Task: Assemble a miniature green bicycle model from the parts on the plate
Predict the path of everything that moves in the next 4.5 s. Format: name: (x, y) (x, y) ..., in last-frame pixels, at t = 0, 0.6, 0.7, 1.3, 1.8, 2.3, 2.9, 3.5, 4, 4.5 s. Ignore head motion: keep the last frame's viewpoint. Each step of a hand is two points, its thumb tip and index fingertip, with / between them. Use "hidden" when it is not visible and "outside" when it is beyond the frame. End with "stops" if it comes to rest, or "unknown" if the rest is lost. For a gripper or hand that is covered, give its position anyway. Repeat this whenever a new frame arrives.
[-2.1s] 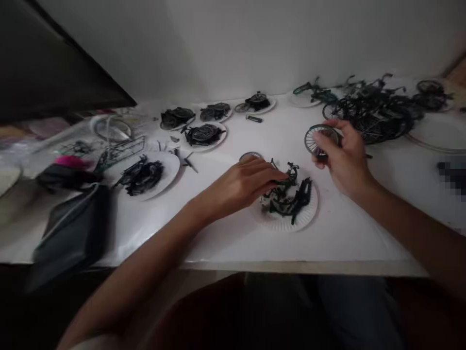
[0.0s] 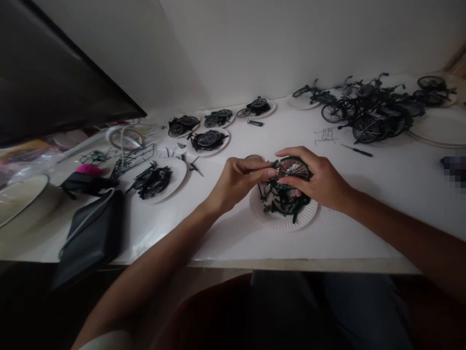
miniature spoked bicycle wheel: (293, 171) (300, 176) (302, 176) (285, 177) (279, 183) (272, 188) (309, 152) (305, 132) (311, 129) (330, 140)
left hand: (281, 174)/(282, 173) (284, 176)/(276, 172) (283, 176)/(276, 171) (279, 171)/(274, 165) (281, 180)/(277, 168) (285, 182)/(280, 169) (243, 148)/(243, 153) (244, 145)/(247, 147) (260, 175)/(262, 166) (261, 173)/(260, 170)
right hand: (279, 183)/(274, 158) (278, 184)/(272, 169) (278, 184)/(273, 168) (280, 198)/(277, 153) (281, 196)/(280, 156) (281, 188)/(277, 155) (301, 160)/(307, 146) (300, 164)/(305, 146) (300, 164)/(306, 145) (302, 166)/(304, 151)

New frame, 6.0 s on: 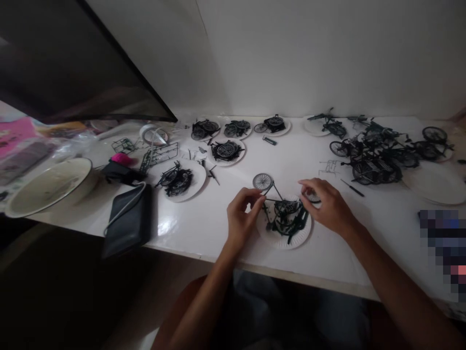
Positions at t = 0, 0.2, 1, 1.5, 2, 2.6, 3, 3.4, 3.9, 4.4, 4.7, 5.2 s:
miniature spoked bicycle wheel: (312, 195) (312, 195) (313, 192) (313, 190) (318, 190) (320, 191) (321, 192) (321, 192) (321, 192) (321, 192) (321, 192) hidden
miniature spoked bicycle wheel: (263, 182) (263, 182) (263, 182) (263, 182) (263, 182) (263, 182) (263, 177) (318, 192) (308, 198) (308, 198) (310, 198) (312, 195)
miniature green bicycle frame: (272, 200) (277, 196) (281, 198) (243, 198) (243, 197) (244, 202) (244, 202) (248, 203) stops
left hand: (263, 196)/(261, 195) (269, 199)/(268, 200) (277, 207)/(272, 210) (233, 198)/(231, 200) (238, 203)/(230, 204) (238, 206)/(230, 208) (238, 206)/(231, 205) (240, 207)/(232, 205) (280, 221)/(291, 220) (276, 221)/(287, 219) (279, 223)/(285, 222) (280, 219)/(294, 210)
right hand: (303, 195)/(297, 185) (290, 208)/(282, 194) (296, 193)/(297, 195) (311, 197)/(308, 186) (310, 199)/(310, 181) (292, 187)/(284, 177) (261, 181)/(258, 183) (314, 188)/(308, 185) (306, 201)/(305, 201) (306, 200)/(304, 198) (307, 200)/(306, 200) (309, 198)/(308, 192)

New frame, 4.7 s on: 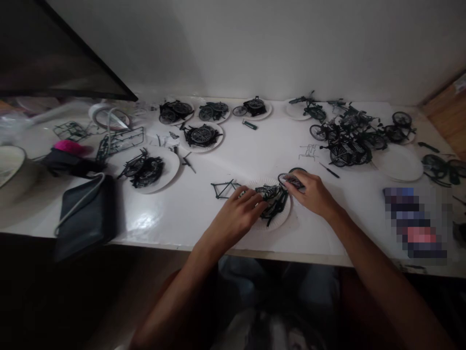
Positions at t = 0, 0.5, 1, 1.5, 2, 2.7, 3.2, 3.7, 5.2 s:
miniature spoked bicycle wheel: (290, 182) (292, 179) (293, 177) (291, 181) (295, 179) (296, 176) (296, 172) (296, 176) (295, 178)
left hand: (258, 208)/(265, 207) (259, 204)/(272, 194) (285, 166)/(282, 165) (287, 175)/(283, 178) (286, 176)/(285, 175) (287, 179)/(287, 173) (268, 202)/(271, 202) (265, 216)/(270, 214) (292, 170)/(287, 173)
right hand: (286, 184)/(286, 184) (288, 181)/(287, 176) (290, 179)/(289, 161) (288, 185)/(284, 170) (290, 181)/(291, 168) (293, 178)/(292, 163) (293, 177)/(296, 160) (291, 178)/(292, 162) (286, 183)/(288, 166)

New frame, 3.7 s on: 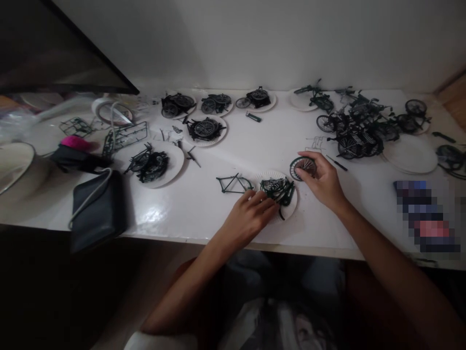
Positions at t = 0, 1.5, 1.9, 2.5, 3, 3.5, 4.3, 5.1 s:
left hand: (272, 209)/(277, 207) (299, 163)/(294, 166) (299, 161)/(293, 165) (298, 163)/(290, 170) (296, 164)/(290, 170) (293, 164)/(289, 168) (288, 169)/(288, 167) (296, 167)/(294, 167)
right hand: (298, 171)/(299, 155) (293, 176)/(295, 159) (286, 187)/(292, 156) (291, 195)/(293, 156) (293, 188)/(291, 151) (290, 184)/(290, 153) (290, 186)/(298, 148) (293, 178)/(295, 157)

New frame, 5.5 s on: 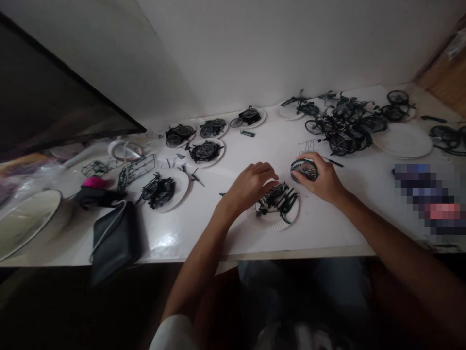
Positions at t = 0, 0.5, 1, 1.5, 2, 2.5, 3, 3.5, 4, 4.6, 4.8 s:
miniature spoked bicycle wheel: (304, 170) (304, 169) (309, 163) (300, 167) (297, 172) (297, 174) (300, 174) (301, 176) (301, 176) (259, 167) (252, 165)
left hand: (278, 183)/(279, 182) (282, 214)/(285, 217) (287, 160)/(285, 159) (289, 164)/(286, 166) (290, 165)/(286, 170) (288, 164)/(288, 172) (291, 166)/(289, 175) (290, 166)/(288, 176) (293, 170)/(290, 175) (255, 159)/(254, 156) (261, 165)/(266, 162)
right hand: (294, 174)/(296, 160) (294, 172)/(296, 161) (302, 159)/(303, 148) (292, 171)/(293, 156) (286, 184)/(290, 158) (287, 189)/(289, 159) (289, 188)/(292, 159) (290, 192)/(292, 161) (292, 191)/(293, 162) (303, 170)/(298, 166) (297, 178)/(289, 175)

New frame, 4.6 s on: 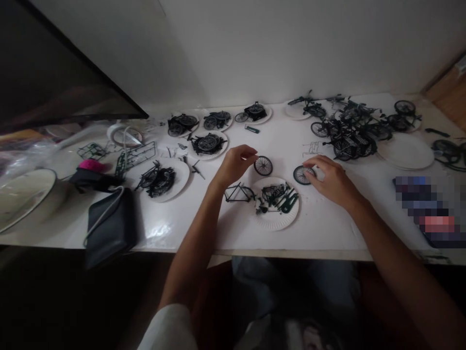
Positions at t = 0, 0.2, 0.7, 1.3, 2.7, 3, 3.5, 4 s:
miniature spoked bicycle wheel: (263, 165) (256, 163) (253, 167) stops
long curved green mudguard: hidden hidden hidden hidden (292, 173) (290, 166) stops
left hand: (259, 157)/(259, 154) (266, 164)/(271, 162) (277, 184)/(284, 184) (267, 177)/(273, 176) (294, 186)/(290, 181) (286, 174)/(289, 174) (285, 169)/(288, 173) (284, 165)/(284, 164)
right hand: (306, 173)/(301, 168) (300, 180)/(292, 176) (292, 185)/(285, 182) (297, 186)/(281, 189) (298, 173)/(293, 168) (307, 167)/(305, 157) (301, 172)/(297, 167) (298, 174)/(296, 169)

